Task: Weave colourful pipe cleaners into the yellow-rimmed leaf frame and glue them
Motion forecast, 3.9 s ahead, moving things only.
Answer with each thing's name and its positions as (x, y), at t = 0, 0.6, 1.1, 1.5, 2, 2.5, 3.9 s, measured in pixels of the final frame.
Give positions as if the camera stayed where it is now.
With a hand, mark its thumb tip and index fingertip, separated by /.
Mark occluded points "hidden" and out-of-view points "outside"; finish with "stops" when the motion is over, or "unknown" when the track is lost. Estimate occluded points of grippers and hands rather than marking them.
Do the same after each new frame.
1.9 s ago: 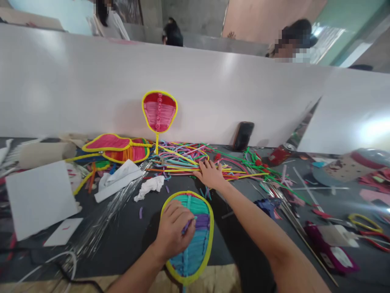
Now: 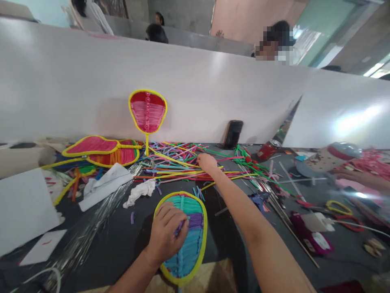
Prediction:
long yellow pipe cleaner: (211, 185) (211, 185) (211, 185) (211, 185) (211, 185) (211, 185) (224, 183)
right hand: (196, 162)/(197, 158) (185, 177)/(184, 176) (230, 156)/(232, 152) unknown

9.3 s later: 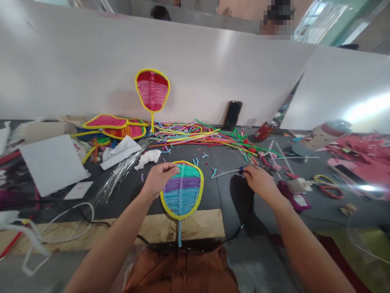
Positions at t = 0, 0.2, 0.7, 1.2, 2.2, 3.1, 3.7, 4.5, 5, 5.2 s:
blue hot glue gun: (243, 171) (243, 171) (243, 171) (243, 171) (243, 171) (243, 171) (243, 171) (253, 172) (257, 168) (253, 167)
short teal pipe cleaner piece: (175, 165) (177, 168) (182, 168) (188, 183) (190, 182) (189, 187) (179, 168) (171, 163) stops
left hand: (183, 168)/(179, 170) (182, 171)/(178, 173) (184, 171)/(181, 174) (190, 182)/(187, 186) (192, 182)/(189, 186) (192, 187)/(188, 192) (180, 170)/(176, 172) (172, 163)/(169, 165) (174, 164)/(172, 167) (174, 164)/(172, 167)
right hand: (245, 173)/(242, 172) (255, 181)/(254, 178) (241, 177)/(239, 173) (190, 182)/(187, 183) (192, 179)/(193, 186) (190, 187)/(187, 187) (230, 169)/(227, 165) (253, 177)/(261, 169) (256, 175)/(262, 166) unknown

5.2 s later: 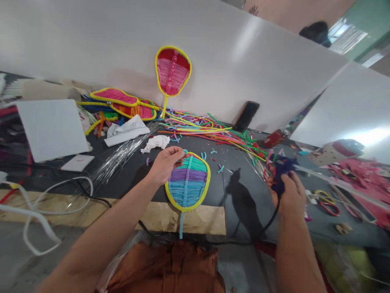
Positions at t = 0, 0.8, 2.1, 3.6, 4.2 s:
blue hot glue gun: (264, 170) (248, 159) (222, 165) (242, 156) (250, 155)
short teal pipe cleaner piece: (185, 151) (176, 144) (192, 161) (191, 157) hidden
left hand: (188, 151)/(183, 154) (179, 144)/(173, 148) (193, 160)/(189, 162) (188, 156)/(188, 157) (189, 156)/(189, 157)

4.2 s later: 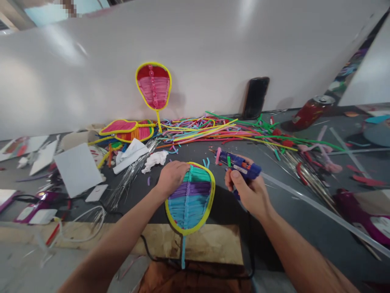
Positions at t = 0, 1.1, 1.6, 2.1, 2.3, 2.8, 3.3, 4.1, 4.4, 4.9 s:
blue hot glue gun: (239, 166) (238, 166) (243, 163) (242, 163) (242, 163) (241, 163) (241, 163) (241, 163) (254, 159) (286, 151)
left hand: (188, 169)/(190, 169) (186, 172)/(191, 166) (189, 173)/(192, 165) (192, 167)/(192, 166) (193, 165)/(192, 165) (191, 177)/(193, 167) (195, 179)/(195, 167) (194, 178)/(194, 166) (192, 175)/(193, 165) (200, 158)/(200, 157)
right hand: (232, 170)/(232, 163) (232, 170)/(232, 161) (236, 167)/(238, 151) (236, 168)/(237, 155) (236, 168)/(237, 156) (235, 168)/(235, 156) (235, 168)/(235, 156) (235, 168)/(235, 158) (246, 162)/(245, 159) (279, 149)/(269, 158)

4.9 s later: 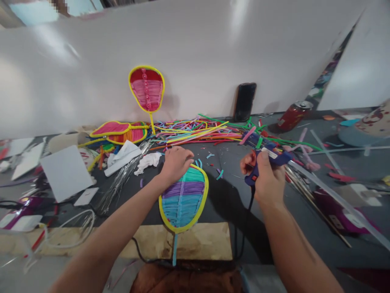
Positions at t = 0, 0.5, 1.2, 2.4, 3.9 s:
blue hot glue gun: (268, 151) (261, 151) (228, 165) (221, 175) (230, 169)
short teal pipe cleaner piece: hidden hidden (180, 160) (186, 175) (182, 167)
left hand: (192, 159)/(193, 158) (204, 146)/(205, 149) (183, 151)/(181, 157) (187, 164)/(187, 167) (183, 165)/(183, 168)
right hand: (262, 150)/(254, 158) (253, 150)/(246, 160) (223, 169)/(221, 160) (215, 182)/(215, 162) (222, 175)/(223, 157)

